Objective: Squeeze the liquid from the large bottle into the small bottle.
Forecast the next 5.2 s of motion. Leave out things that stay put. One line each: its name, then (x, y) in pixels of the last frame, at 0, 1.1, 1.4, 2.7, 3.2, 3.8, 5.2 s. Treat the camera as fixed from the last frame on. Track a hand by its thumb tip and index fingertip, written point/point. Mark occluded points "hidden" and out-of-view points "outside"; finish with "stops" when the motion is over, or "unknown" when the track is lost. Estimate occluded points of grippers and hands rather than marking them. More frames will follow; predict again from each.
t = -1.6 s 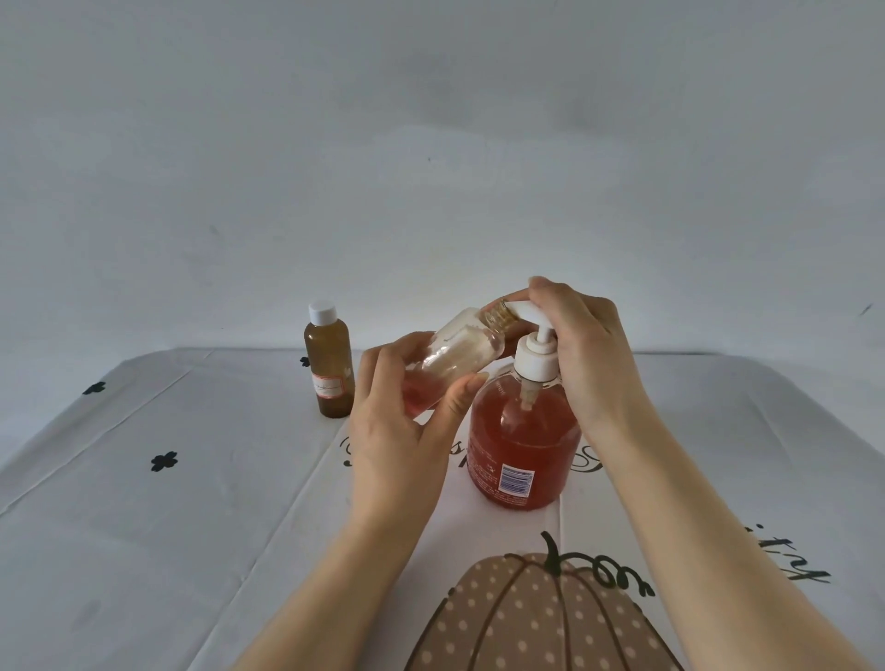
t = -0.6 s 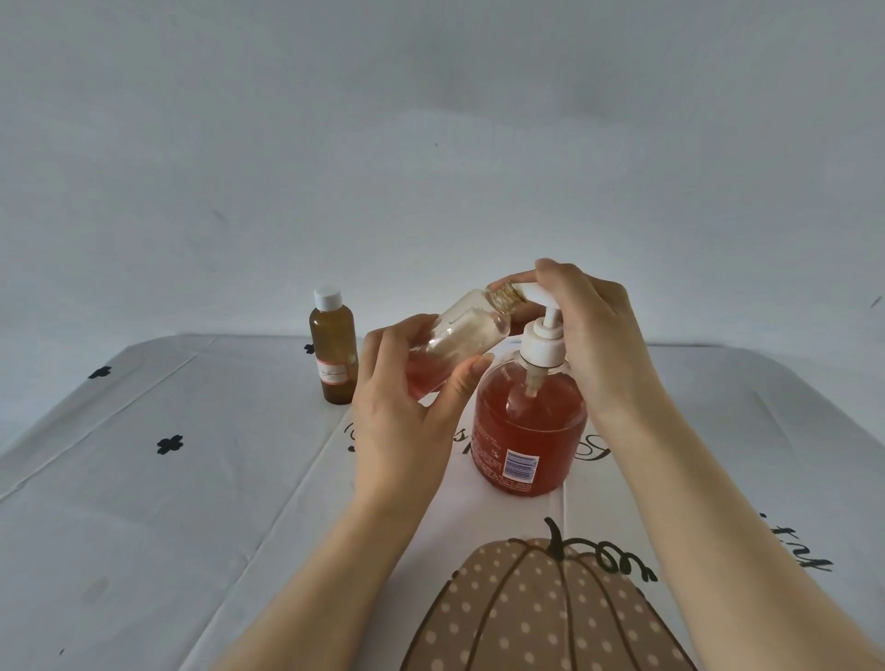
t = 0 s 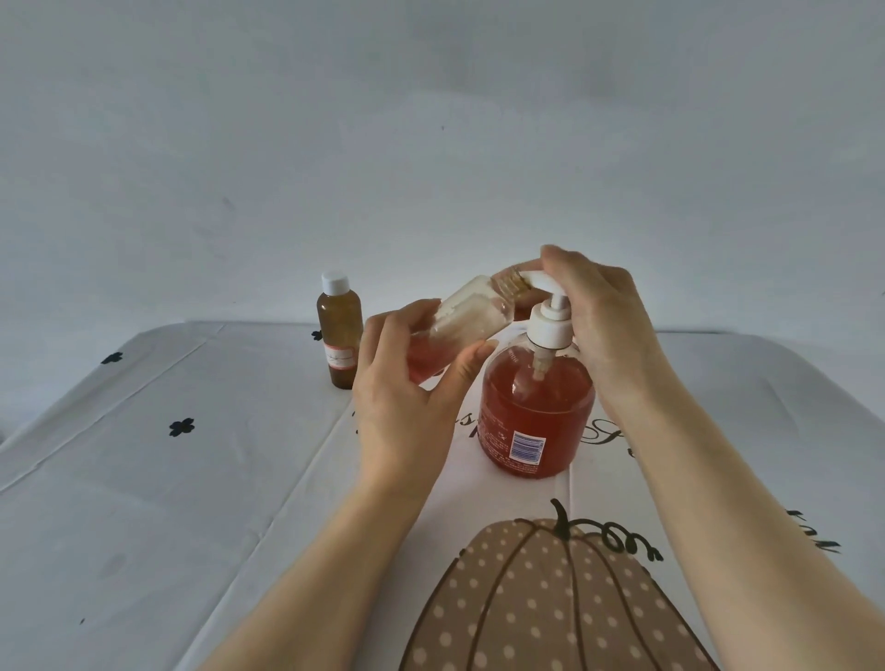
right hand: (542, 250)/(506, 288) (541, 271)/(513, 317) (550, 222)/(501, 273) (552, 249)/(500, 267) (546, 264)/(504, 288) (550, 226)/(504, 270) (560, 217)/(501, 273)

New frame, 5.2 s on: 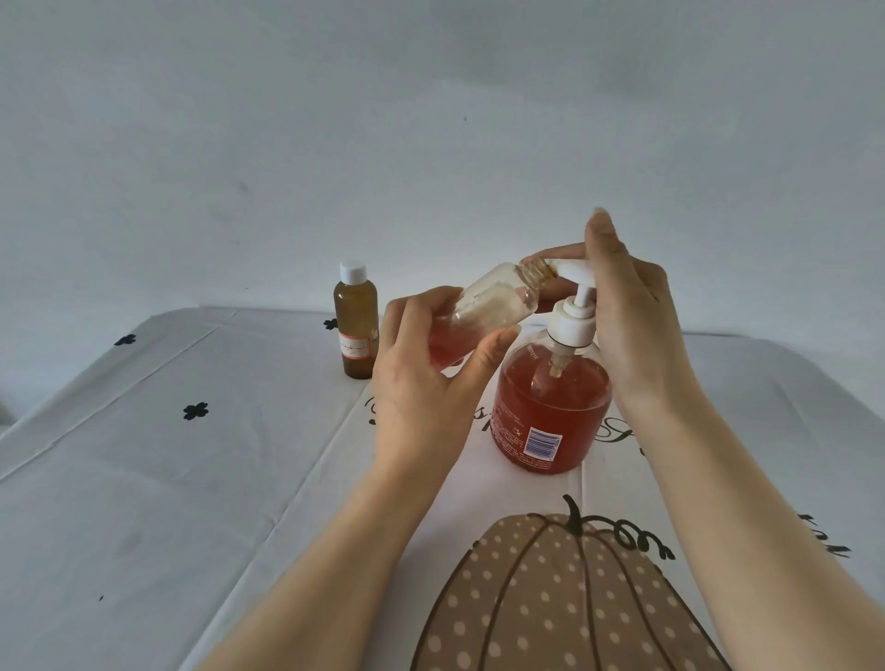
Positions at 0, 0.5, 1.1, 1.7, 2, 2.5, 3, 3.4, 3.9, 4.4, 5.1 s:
small clear plastic bottle: (483, 311) (482, 314) (484, 311) (484, 311) (480, 322) (477, 327) (477, 329) (476, 329) (481, 319) stops
right hand: (588, 212)/(525, 267) (576, 248)/(534, 286) (589, 227)/(529, 264) (576, 241)/(522, 254) (567, 265)/(536, 304) (569, 272)/(552, 310) (568, 273)/(536, 316) (569, 274)/(531, 308) (575, 255)/(541, 298) (571, 247)/(541, 284) (571, 261)/(537, 303)

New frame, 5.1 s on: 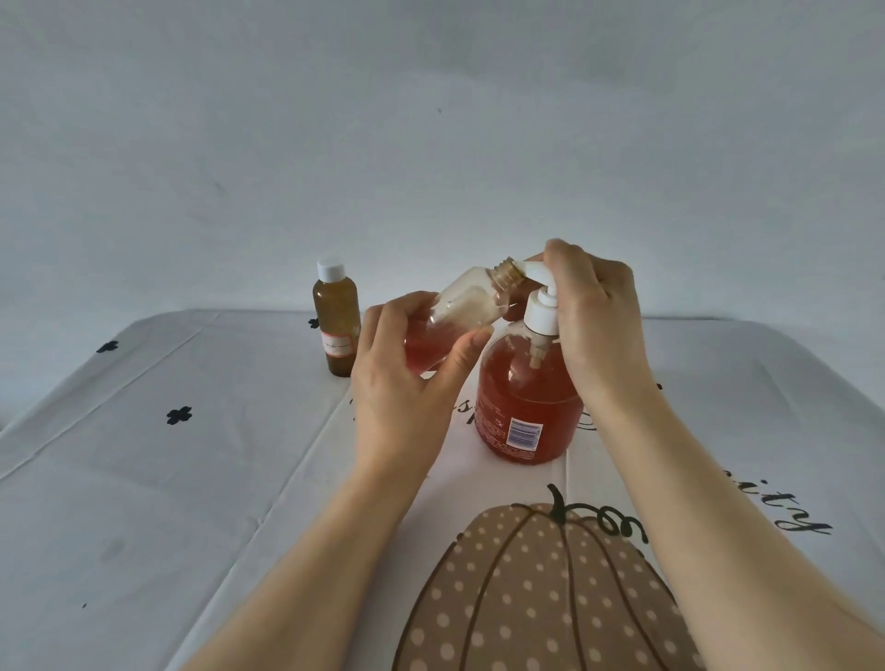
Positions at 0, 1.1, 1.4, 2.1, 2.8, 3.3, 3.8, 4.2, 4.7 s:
left hand: (487, 324)/(436, 296) (486, 330)/(440, 305) (492, 317)/(438, 291) (481, 324)/(439, 285) (471, 330)/(425, 287) (471, 334)/(425, 292) (473, 332)/(428, 290) (474, 330)/(428, 287) (475, 339)/(430, 297)
right hand: (544, 252)/(511, 296) (548, 265)/(513, 304) (556, 216)/(511, 277) (535, 259)/(517, 302) (551, 227)/(500, 252) (541, 245)/(503, 277) (552, 237)/(513, 278) (547, 215)/(501, 258) (546, 254)/(519, 297)

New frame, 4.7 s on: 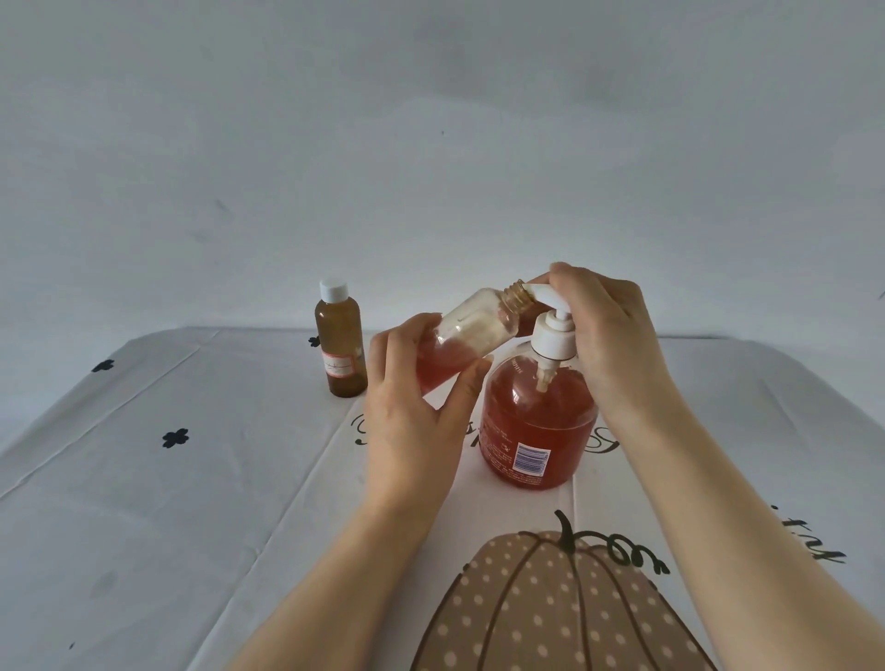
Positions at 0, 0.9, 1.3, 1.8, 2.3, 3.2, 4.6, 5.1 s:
right hand: (552, 275)/(524, 318) (553, 255)/(512, 294) (555, 269)/(522, 315) (559, 250)/(512, 290) (557, 249)/(512, 285) (570, 229)/(515, 288) (551, 260)/(519, 304) (553, 247)/(508, 283)

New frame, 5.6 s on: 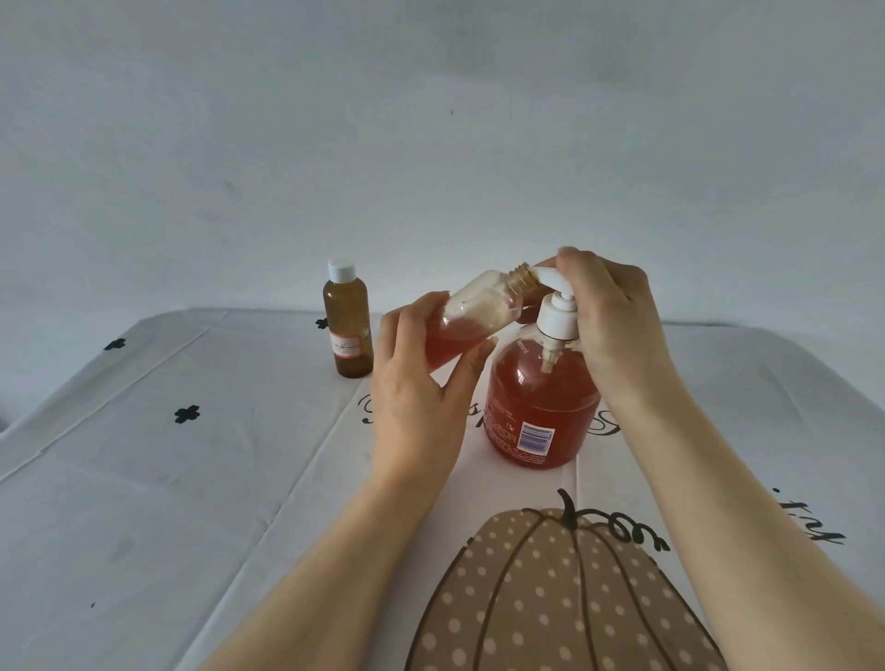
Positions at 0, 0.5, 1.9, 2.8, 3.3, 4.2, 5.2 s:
right hand: (558, 261)/(524, 299) (566, 210)/(514, 269) (577, 204)/(528, 279) (563, 259)/(523, 305) (573, 212)/(520, 273) (561, 257)/(528, 305) (566, 244)/(537, 278)

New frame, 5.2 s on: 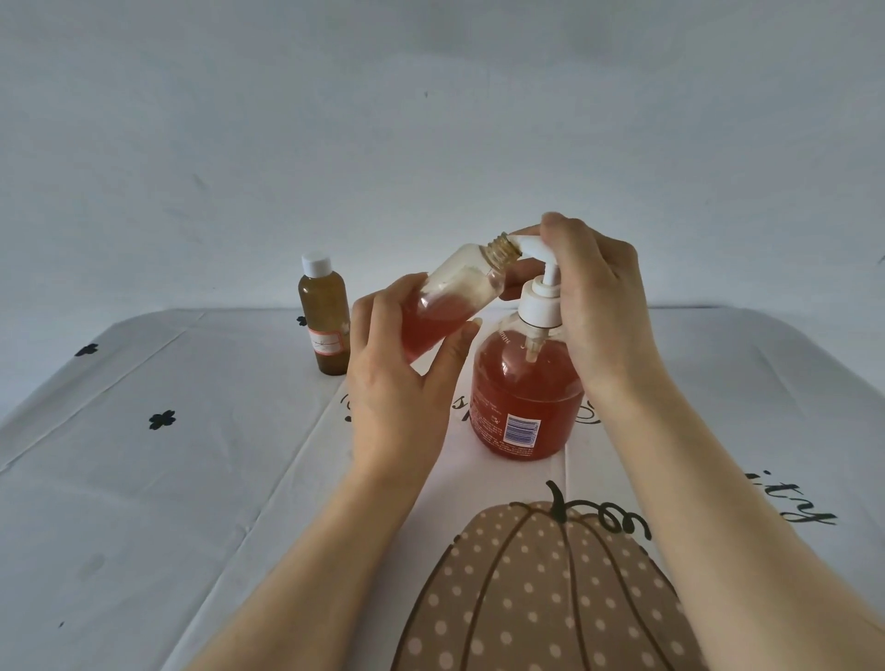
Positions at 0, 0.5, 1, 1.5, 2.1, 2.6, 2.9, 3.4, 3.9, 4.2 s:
right hand: (545, 228)/(517, 265) (540, 252)/(517, 302) (556, 202)/(501, 256) (542, 225)/(518, 273) (543, 230)/(519, 287) (547, 192)/(503, 249) (548, 223)/(522, 263) (543, 240)/(517, 295) (553, 185)/(501, 251) (542, 210)/(513, 262)

